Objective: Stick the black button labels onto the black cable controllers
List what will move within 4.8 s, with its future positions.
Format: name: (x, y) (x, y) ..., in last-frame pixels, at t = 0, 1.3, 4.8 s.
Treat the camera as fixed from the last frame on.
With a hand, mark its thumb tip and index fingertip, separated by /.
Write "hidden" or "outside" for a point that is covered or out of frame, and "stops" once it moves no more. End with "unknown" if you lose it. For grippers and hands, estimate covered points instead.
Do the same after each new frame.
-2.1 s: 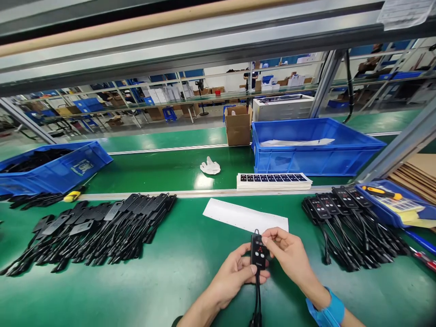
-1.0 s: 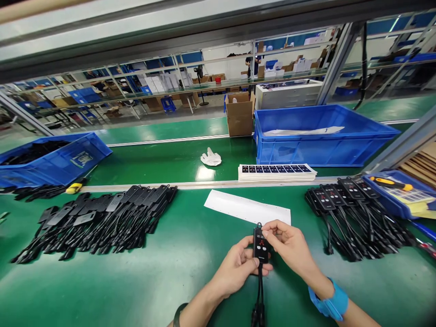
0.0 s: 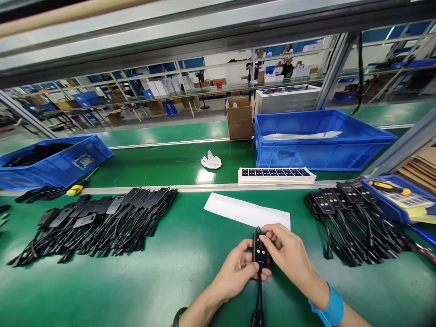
black cable controller: (260, 251) (250, 240) hidden
white label backing sheet: (247, 213) (247, 213) (258, 217)
black button label: (261, 250) (250, 239) hidden
left hand: (267, 263)/(263, 250) (250, 240)/(251, 233) (224, 226)/(229, 222)
right hand: (264, 236)/(261, 234) (251, 247)/(245, 227) (236, 223)/(225, 218)

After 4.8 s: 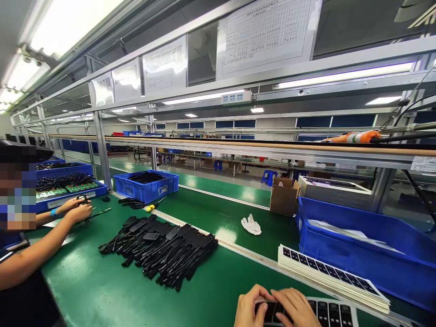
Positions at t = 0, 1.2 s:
white label backing sheet: (310, 312) outside
left hand: (267, 305)/(273, 303) outside
right hand: (279, 310)/(268, 295) outside

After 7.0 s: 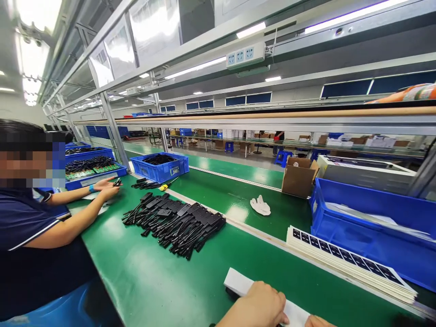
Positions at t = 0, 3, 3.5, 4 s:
white label backing sheet: (290, 312) (293, 293) (287, 272) (287, 272)
left hand: (290, 326)/(278, 309) (246, 261)/(244, 243) (235, 249)/(233, 233) (219, 221)/(214, 211)

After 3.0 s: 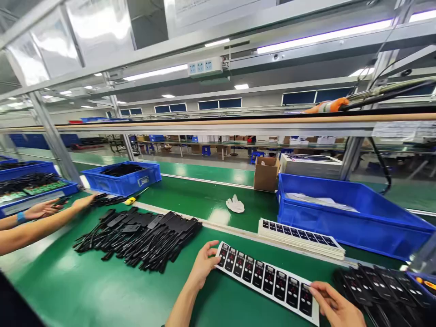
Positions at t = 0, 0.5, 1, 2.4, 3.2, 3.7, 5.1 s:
black cable controller: hidden hidden (190, 221) (287, 317) (289, 318) (284, 317) hidden
white label backing sheet: (264, 279) (261, 261) stops
black button label: (306, 299) hidden hidden (288, 311) (291, 317) (284, 315) hidden
black button label: (293, 292) hidden hidden (286, 266) stops
black button label: (281, 285) hidden hidden (277, 265) stops
left hand: (221, 260)/(220, 243) (211, 251)/(209, 236) (193, 227)/(188, 218) outside/(291, 309) outside/(292, 312) (280, 303)/(287, 307) (251, 291)/(252, 270)

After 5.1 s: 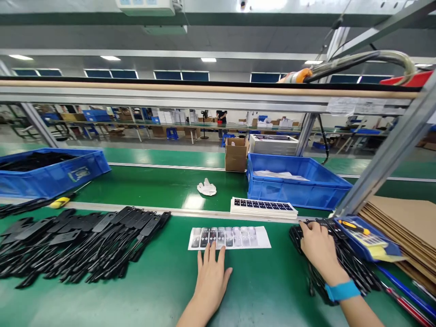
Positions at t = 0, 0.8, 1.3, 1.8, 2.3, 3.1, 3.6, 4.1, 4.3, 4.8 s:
black cable controller: hidden hidden (167, 237) (236, 262) (248, 276) (252, 277) (250, 280) (243, 272) (242, 274) (241, 264)
black button label: (253, 237) (268, 229) (253, 252) (256, 262) (249, 272) (252, 275) (251, 278) (243, 270) (242, 272) (241, 263)
left hand: (224, 265)/(224, 247) (188, 243)/(184, 225) (171, 236)/(170, 235) (241, 279)/(238, 259) (254, 294)/(250, 267) (257, 288)/(252, 271) (257, 293)/(251, 274) (241, 265)/(242, 263) (245, 267)/(242, 266) (239, 262)/(241, 256)
right hand: (306, 234)/(297, 224) (276, 229)/(277, 229) (264, 248)/(262, 250) (263, 249)/(263, 256) (252, 257)/(254, 265) (251, 260)/(255, 265) (252, 261)/(255, 255) (242, 285)/(242, 248) (247, 271)/(241, 250) (242, 276)/(239, 249)

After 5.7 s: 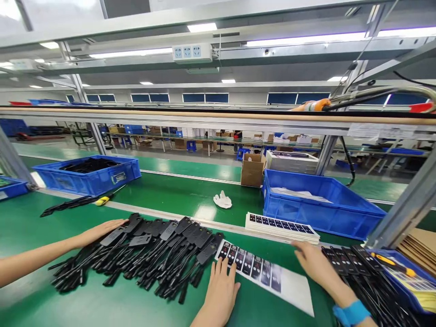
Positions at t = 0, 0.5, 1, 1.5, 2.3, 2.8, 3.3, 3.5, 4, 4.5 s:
black cable controller: (215, 243) (215, 243) (221, 251) (246, 259) (267, 269) (268, 268) (268, 268) (267, 269) (262, 268) (289, 255)
white label backing sheet: (262, 272) (268, 276) (266, 257) stops
black button label: (276, 278) (281, 280) (280, 262) (267, 283) (266, 295) (269, 299) (268, 300) (266, 298) (259, 293) (277, 265)
left hand: (231, 283)/(235, 264) (239, 285)/(239, 265) (212, 262)/(211, 248) (248, 279)/(244, 274) (273, 315)/(265, 289) (274, 311)/(267, 292) (275, 312)/(266, 294) (269, 308)/(263, 293) (261, 284)/(258, 286) (259, 293)/(258, 269)
right hand: (301, 252)/(293, 248) (286, 268)/(287, 274) (291, 262)/(290, 264) (275, 271)/(276, 279) (268, 276)/(272, 284) (268, 277)/(273, 285) (267, 279)/(274, 277) (265, 286)/(267, 275) (262, 293)/(257, 269) (280, 278)/(278, 255)

